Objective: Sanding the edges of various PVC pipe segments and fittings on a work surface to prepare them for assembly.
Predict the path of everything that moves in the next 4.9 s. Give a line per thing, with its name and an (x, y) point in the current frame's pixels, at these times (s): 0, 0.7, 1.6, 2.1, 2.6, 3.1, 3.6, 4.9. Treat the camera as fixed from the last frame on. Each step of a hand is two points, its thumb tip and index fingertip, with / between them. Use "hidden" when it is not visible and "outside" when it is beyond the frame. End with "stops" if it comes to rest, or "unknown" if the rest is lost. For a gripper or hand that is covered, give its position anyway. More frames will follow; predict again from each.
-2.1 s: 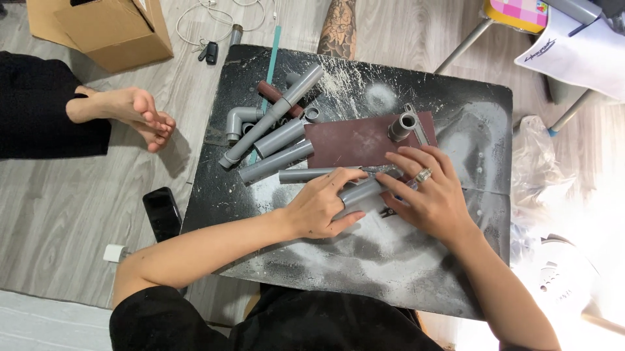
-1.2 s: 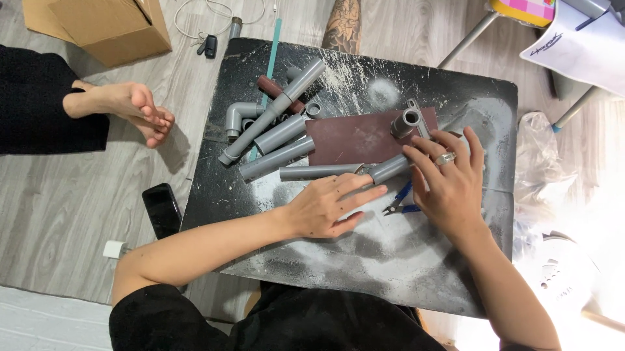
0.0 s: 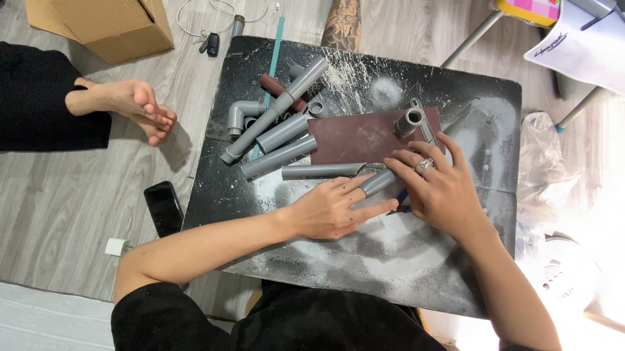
gray PVC pipe with angled tip: (383, 180) (407, 164) (375, 199) (375, 199) (373, 198) (361, 209) (325, 194) (336, 200)
small maroon sandpaper piece: hidden hidden (397, 181) (398, 180) (400, 175) (414, 162) (384, 181) (375, 177)
left hand: (364, 213)/(394, 205) (360, 207)/(381, 189) (359, 208)/(385, 209) (362, 208)/(389, 206) (362, 211)/(389, 205) (366, 217)/(374, 212) (337, 170)/(359, 161) (367, 219)/(368, 187)
right hand: (407, 168)/(388, 158) (427, 157)/(410, 143) (403, 164)/(389, 159) (409, 165)/(392, 160) (415, 161)/(397, 154) (426, 153)/(416, 133) (373, 193)/(384, 152) (420, 223)/(413, 181)

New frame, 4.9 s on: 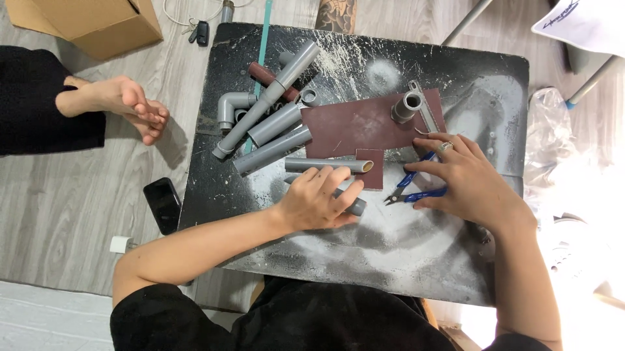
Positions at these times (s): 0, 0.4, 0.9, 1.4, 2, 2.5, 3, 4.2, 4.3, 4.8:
gray PVC pipe with angled tip: (328, 194) (326, 189) (326, 184) (332, 183) (326, 181) (322, 184) (319, 179) (307, 180) stops
blue-handled flush cutters: (408, 191) (405, 183) (404, 185) (401, 186) (426, 159) (433, 146) (432, 145) (349, 208) (357, 202) (371, 196)
left hand: (361, 212)/(361, 180) (349, 186)/(344, 191) (352, 181)/(356, 175) (357, 187)/(367, 173) (355, 186)/(362, 165) (358, 189)/(374, 179) (354, 184)/(365, 170) (343, 184)/(343, 186) (342, 186)/(345, 185) (340, 183)/(346, 181)
right hand: (417, 213)/(408, 170) (408, 206)/(410, 163) (415, 205)/(411, 170) (412, 213)/(402, 171) (428, 167)/(430, 142) (434, 147)/(432, 127) (435, 146)/(433, 128) (383, 195)/(369, 182) (384, 194)/(374, 177) (387, 188)/(386, 167)

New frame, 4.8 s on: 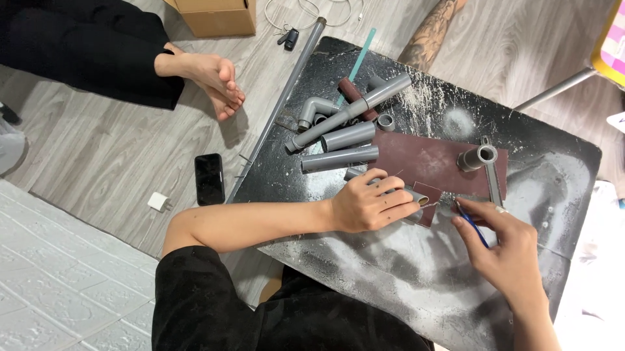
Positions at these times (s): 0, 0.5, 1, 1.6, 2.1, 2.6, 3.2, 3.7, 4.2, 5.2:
gray PVC pipe with angled tip: (378, 189) (395, 192) (399, 195) (397, 194) (398, 194) (401, 194) stops
blue-handled flush cutters: (469, 220) (463, 216) (466, 217) (462, 215) (459, 214) (460, 212) (453, 214) (449, 215) (459, 216) (457, 216)
left hand: (410, 203)/(418, 203) (426, 199)/(418, 202) (426, 198)/(422, 201) (425, 197)/(417, 202) (426, 198)/(418, 203) stops
right hand: (457, 221)/(461, 201) (452, 210)/(453, 196) (455, 213)/(457, 203) (451, 211)/(455, 202) (449, 208)/(453, 201) (453, 208)/(454, 199) (448, 212)/(450, 204) (444, 214)/(446, 207) (450, 212)/(452, 205) (449, 213)/(449, 209)

